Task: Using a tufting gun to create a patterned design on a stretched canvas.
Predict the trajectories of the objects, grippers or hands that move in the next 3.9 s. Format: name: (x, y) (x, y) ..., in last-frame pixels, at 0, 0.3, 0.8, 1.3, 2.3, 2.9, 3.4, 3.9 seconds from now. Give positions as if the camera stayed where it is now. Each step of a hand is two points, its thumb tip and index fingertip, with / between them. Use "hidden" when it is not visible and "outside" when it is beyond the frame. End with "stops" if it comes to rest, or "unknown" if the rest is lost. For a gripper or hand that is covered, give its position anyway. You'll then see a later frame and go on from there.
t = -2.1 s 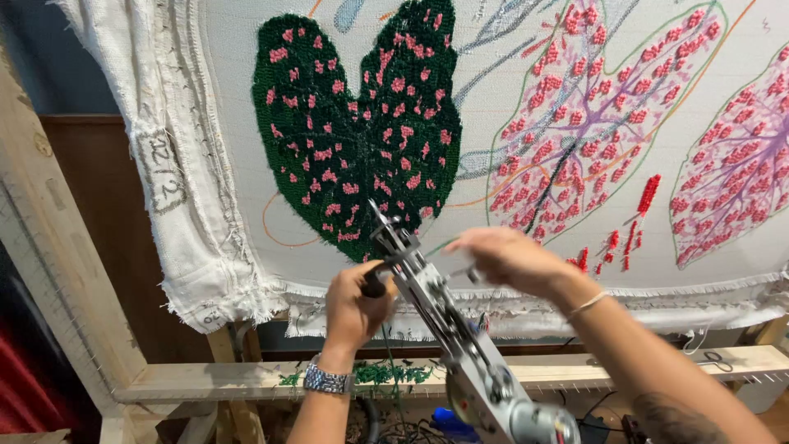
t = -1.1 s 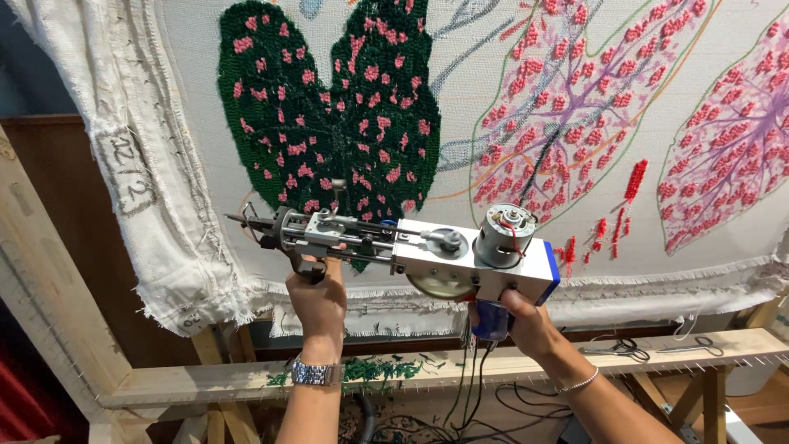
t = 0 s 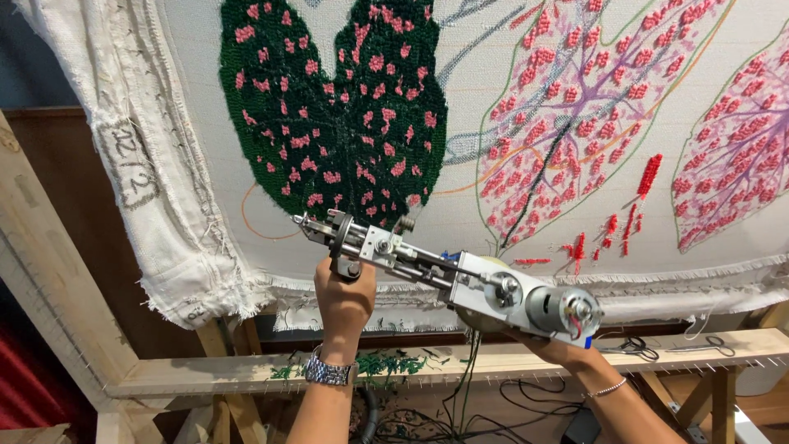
tufting gun: (459, 284) (459, 263) (451, 235) (427, 289) (402, 350) (455, 353) stops
green yarn strand: (469, 376) (487, 365) (486, 362) (491, 245) (522, 230) (431, 260) (462, 284) (460, 275)
left hand: (367, 256)/(368, 276) (379, 266)/(378, 258) (369, 241)/(377, 271) (358, 270)/(366, 271) (382, 270)/(376, 273) (396, 273)/(405, 271) (400, 277)/(404, 284) (401, 276)/(397, 283)
right hand: (506, 329)/(501, 303) (510, 314)/(503, 288) (502, 291)/(495, 276) (499, 230)/(486, 241) (628, 174)/(625, 176) (419, 279)/(406, 274) (448, 272)/(434, 276) (450, 281)/(447, 287)

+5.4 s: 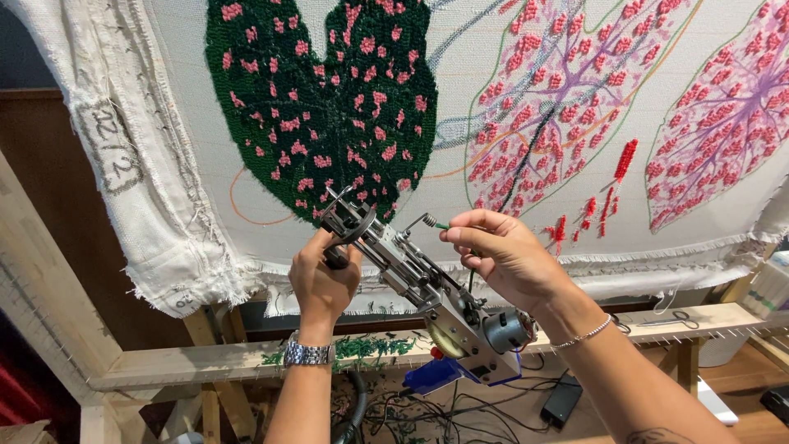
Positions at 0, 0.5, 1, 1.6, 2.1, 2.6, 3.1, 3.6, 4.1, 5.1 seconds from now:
tufting gun: (438, 302) (439, 305) (440, 307) (443, 309) (443, 306) (443, 313) (445, 318) (376, 370) (379, 382) (408, 374)
green yarn strand: (446, 228) (445, 228) (462, 264) (467, 262) (475, 278) (472, 242) (479, 281) (405, 250) (408, 276) (425, 294)
yarn threader with pink and white tassel: (467, 303) (467, 303) (467, 303) (467, 303) (467, 303) (467, 303) (467, 303) (467, 303) (467, 303) (457, 261)
left hand: (351, 245)/(350, 239) (354, 246)/(353, 236) (356, 248)/(354, 240) (359, 247)/(354, 241) (363, 245)/(356, 231) (363, 251)/(356, 234) (368, 248)/(360, 243) (396, 258)/(393, 252) (403, 287)/(421, 256) (421, 277)/(431, 258)
right hand: (457, 232)/(455, 228) (457, 232)/(453, 226) (449, 233)/(442, 227) (454, 232)/(447, 229) (448, 234)/(445, 216) (446, 242)/(446, 231) (456, 223)/(451, 224) (429, 169)/(425, 156) (417, 215)/(407, 188) (453, 211)/(455, 207)

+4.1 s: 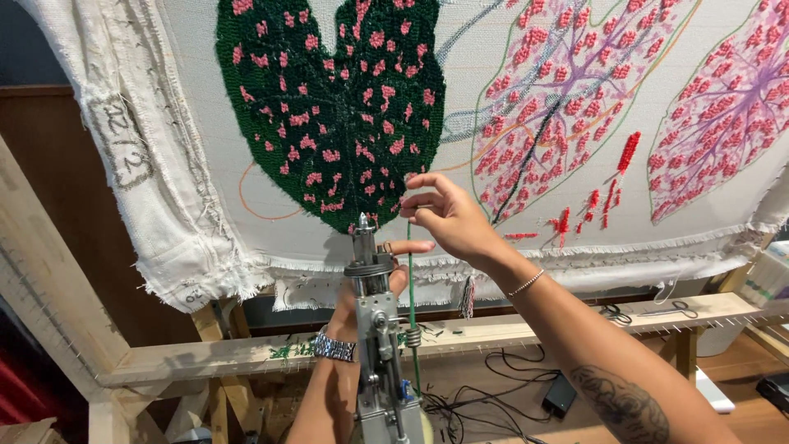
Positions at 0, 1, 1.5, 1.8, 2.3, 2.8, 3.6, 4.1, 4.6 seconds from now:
tufting gun: (383, 376) (412, 368) (409, 373) (406, 373) (403, 369) (387, 362) (385, 357) (400, 364) (400, 365)
green yarn strand: (411, 271) (428, 288) (429, 292) (427, 292) (424, 286) (403, 273) (395, 269) (412, 263) (417, 267)
yarn threader with pink and white tassel: (469, 296) (460, 255) hidden hidden hidden (349, 240) (330, 257) (333, 274) (330, 260)
left hand: (406, 282)/(424, 251) (424, 272)/(433, 252) (416, 263)/(433, 262) (415, 261)/(431, 262) (418, 273)/(408, 262) (396, 254)/(419, 244) (376, 249)/(401, 235) (398, 261)/(401, 248) (399, 262)/(408, 245)
right hand: (419, 210)/(409, 183) (455, 206)/(457, 202) (401, 233)/(396, 226) (398, 234)/(391, 225) (401, 251)/(390, 239) (441, 219)/(431, 207) (434, 270)/(424, 258) (417, 240)/(423, 239) (417, 244)/(419, 234)

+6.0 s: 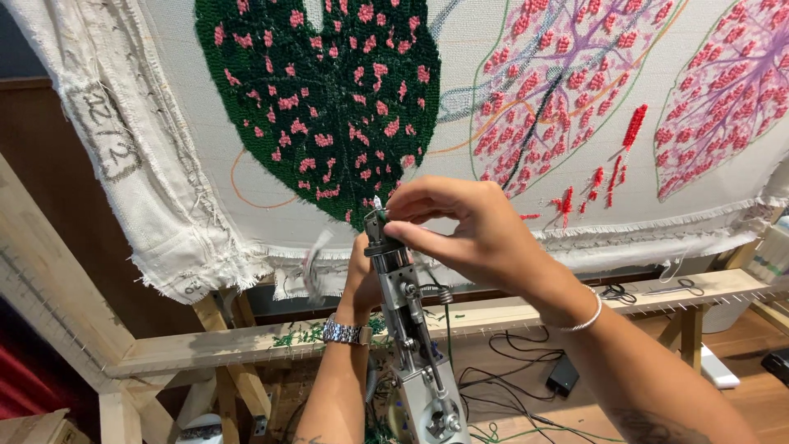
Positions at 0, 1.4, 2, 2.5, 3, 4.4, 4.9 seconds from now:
tufting gun: (417, 352) (338, 361) (356, 361) (372, 349) (364, 353) (372, 342) (428, 307)
green yarn strand: (432, 274) (407, 191) (417, 260) (404, 258) (425, 209) (374, 256) (400, 202)
yarn threader with pink and white tassel: (313, 265) (555, 237) (506, 262) (488, 312) (435, 305) (520, 255) (520, 260)
left hand: (411, 251)/(412, 244) (386, 252)/(381, 222) (397, 244)/(394, 233) (401, 234)/(399, 237) (396, 238)/(392, 247) (382, 239)/(360, 247) (360, 214)/(363, 209)
right hand: (397, 228)/(396, 209) (526, 190)/(525, 196) (483, 194)/(471, 197) (425, 238)/(424, 242) (460, 187)/(456, 198) (548, 173)/(548, 175) (453, 226)/(434, 216)

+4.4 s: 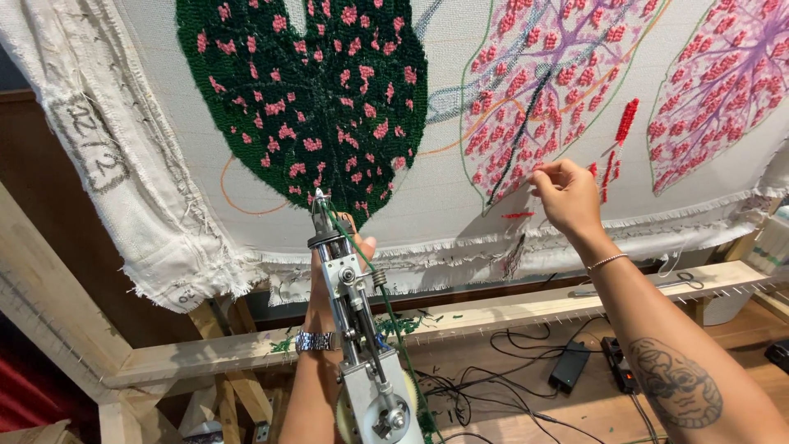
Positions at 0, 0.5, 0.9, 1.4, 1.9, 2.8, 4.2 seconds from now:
tufting gun: (364, 345) (417, 308) (434, 292) (453, 284) (453, 284) (454, 288) (572, 194)
green yarn strand: (364, 259) (386, 204) (451, 214) (446, 204) (440, 198) (494, 223) (517, 91)
left hand: (371, 241)/(349, 250) (346, 217)/(350, 212) (342, 230)/(329, 234) (358, 225)/(343, 228) (365, 230)/(347, 226) (366, 231)/(348, 229) (437, 175)/(427, 172)
right hand: (538, 169)/(538, 171) (439, 227)/(421, 217) (508, 241)/(497, 243) (561, 253)/(557, 231) (478, 234)/(470, 233) (571, 264)/(574, 259) (576, 260)/(559, 256)

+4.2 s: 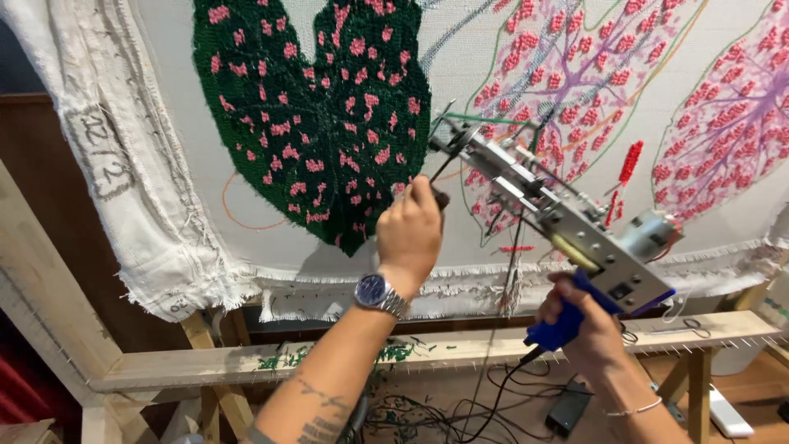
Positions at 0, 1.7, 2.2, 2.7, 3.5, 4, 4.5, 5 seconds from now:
tufting gun: (561, 222) (596, 213) (588, 213) (572, 221) (506, 291) (500, 281) (480, 277) (480, 275)
green yarn strand: (512, 122) (527, 127) (525, 126) (488, 122) (414, 203) (427, 198) (421, 205) (422, 207)
right hand: (565, 287)/(549, 282) (680, 284)/(600, 277) (686, 290)/(599, 283) (667, 300)/(583, 289) (564, 372)/(534, 355) (516, 362)/(515, 343) (507, 356)/(507, 337) (501, 350)/(501, 336)

